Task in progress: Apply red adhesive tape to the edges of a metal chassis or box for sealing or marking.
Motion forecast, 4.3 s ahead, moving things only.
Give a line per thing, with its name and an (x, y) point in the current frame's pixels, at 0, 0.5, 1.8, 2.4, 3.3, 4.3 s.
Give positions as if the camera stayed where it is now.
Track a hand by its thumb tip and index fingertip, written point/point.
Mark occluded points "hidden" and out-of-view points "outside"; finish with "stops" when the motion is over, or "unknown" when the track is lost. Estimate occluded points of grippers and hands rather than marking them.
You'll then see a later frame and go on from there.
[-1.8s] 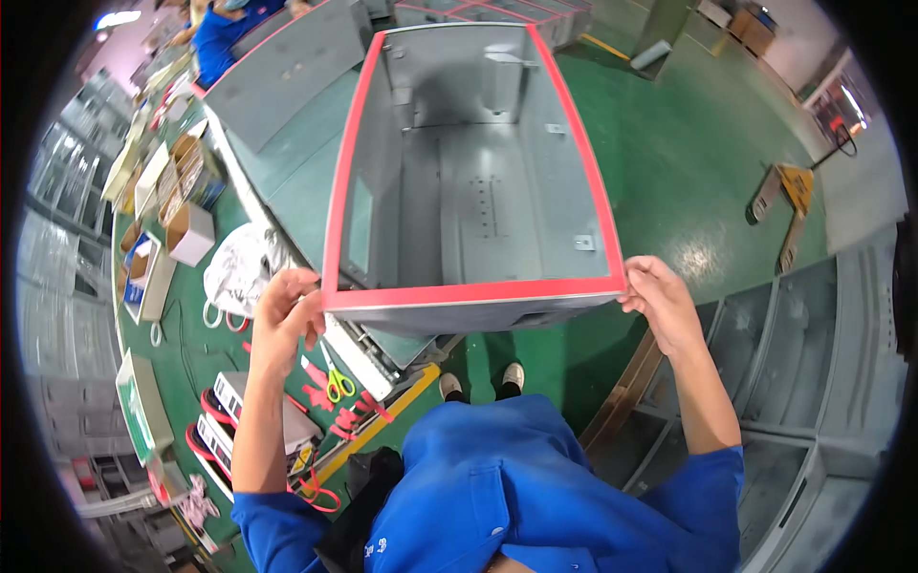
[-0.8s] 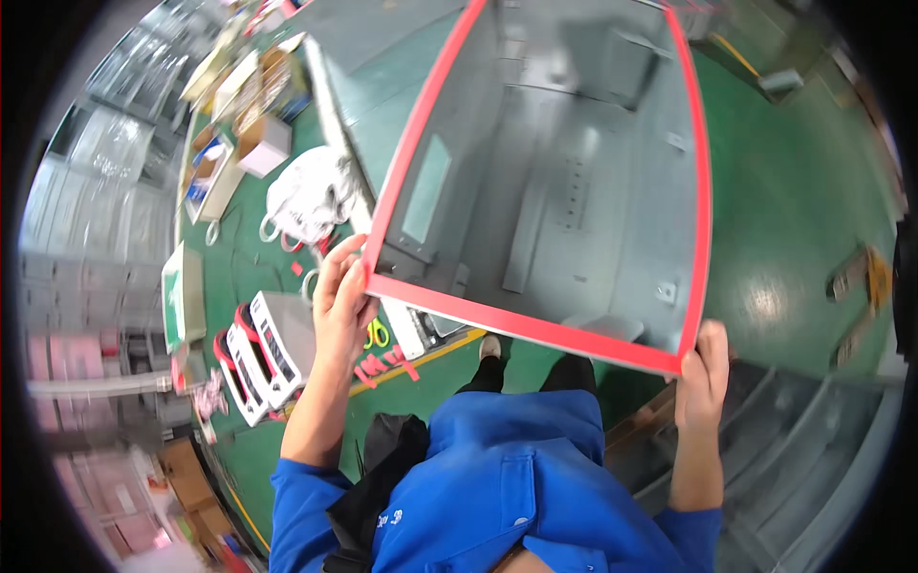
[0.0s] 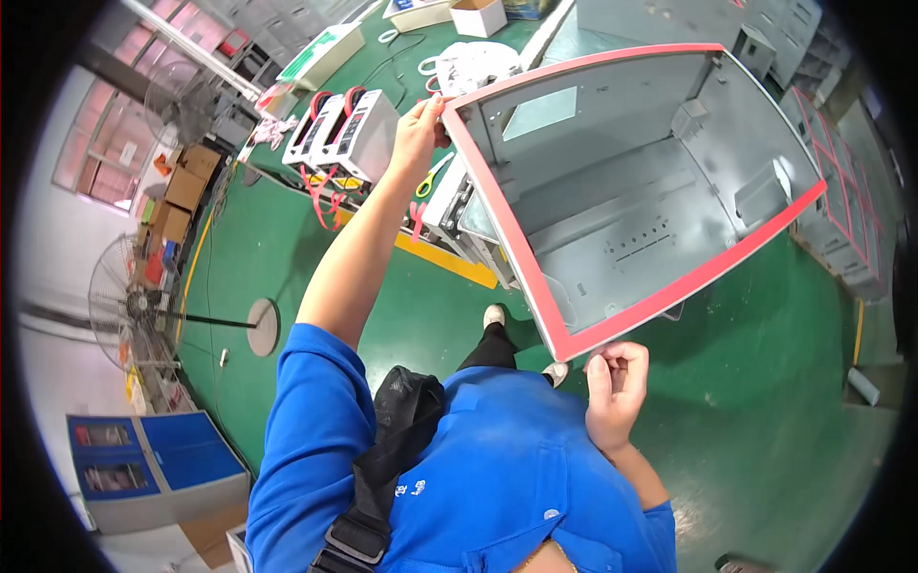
left hand: (438, 98)/(454, 100) (432, 181)/(434, 160) (520, 313)/(551, 289) (522, 303)/(547, 283) (472, 195)/(491, 160) (566, 354)/(526, 275)
right hand: (593, 362)/(610, 352) (564, 365)/(562, 342) (587, 363)/(590, 348) (594, 352)/(598, 337) (590, 360)/(595, 341) (696, 250)/(698, 226)

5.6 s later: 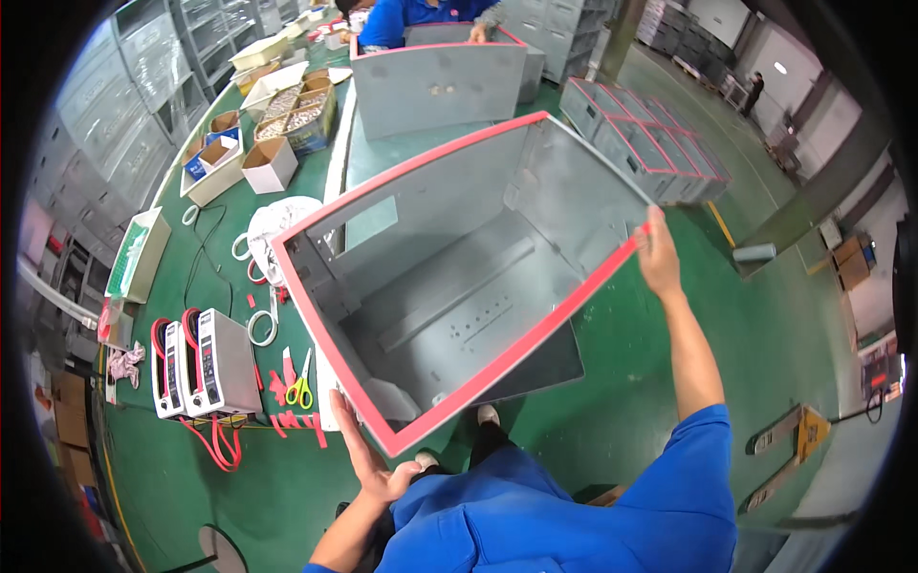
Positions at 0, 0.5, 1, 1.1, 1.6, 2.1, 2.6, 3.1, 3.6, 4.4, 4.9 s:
strip of red adhesive tape: (228, 444) (228, 444) (228, 444) (228, 444) (234, 438) (326, 492) (462, 521) (601, 476) (653, 343) (628, 214) (621, 205)
left hand: (421, 467)/(335, 406) (439, 437)/(352, 412) (361, 381)/(294, 345) (340, 384)/(284, 358) (229, 433)/(235, 435) (321, 503)/(323, 493) (453, 531)/(456, 523) (593, 490)/(598, 476) (637, 372)/(637, 355) (665, 320)/(655, 318) (671, 304)/(670, 310)
right hand: (633, 234)/(653, 209) (636, 208)/(642, 202) (672, 233)/(662, 237) (691, 247)/(680, 245) (514, 472)/(516, 467) (352, 501)/(336, 473) (498, 517)/(493, 507) (645, 456)/(641, 448) (694, 291)/(694, 286) (606, 139)/(594, 131) (589, 138)/(586, 137)

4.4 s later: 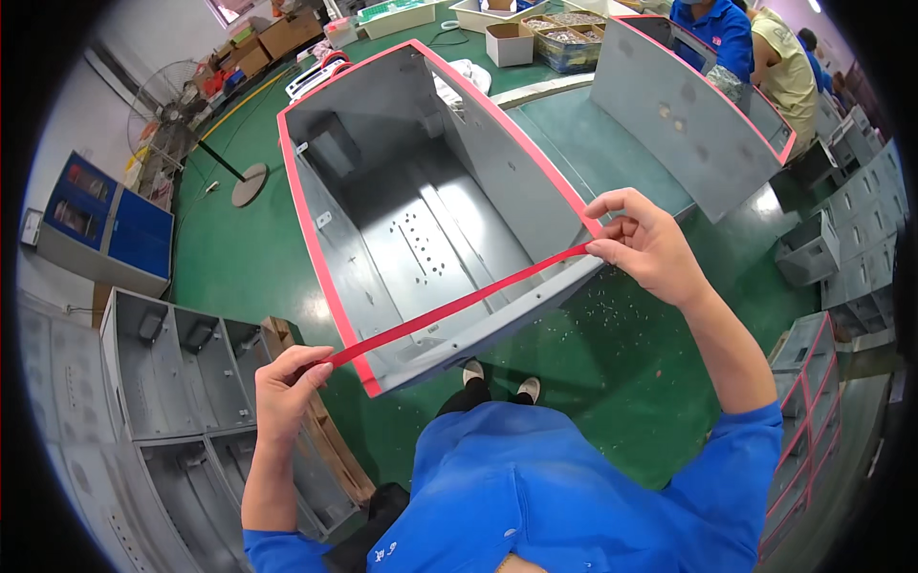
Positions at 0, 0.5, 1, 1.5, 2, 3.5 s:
strip of red adhesive tape: (459, 304) (497, 309) (499, 318) stops
left hand: (327, 370)/(330, 356) (355, 388)/(349, 387) stops
right hand: (596, 243)/(595, 219) (613, 237)/(615, 235) (609, 247)/(610, 244) (612, 247)/(613, 246) stops

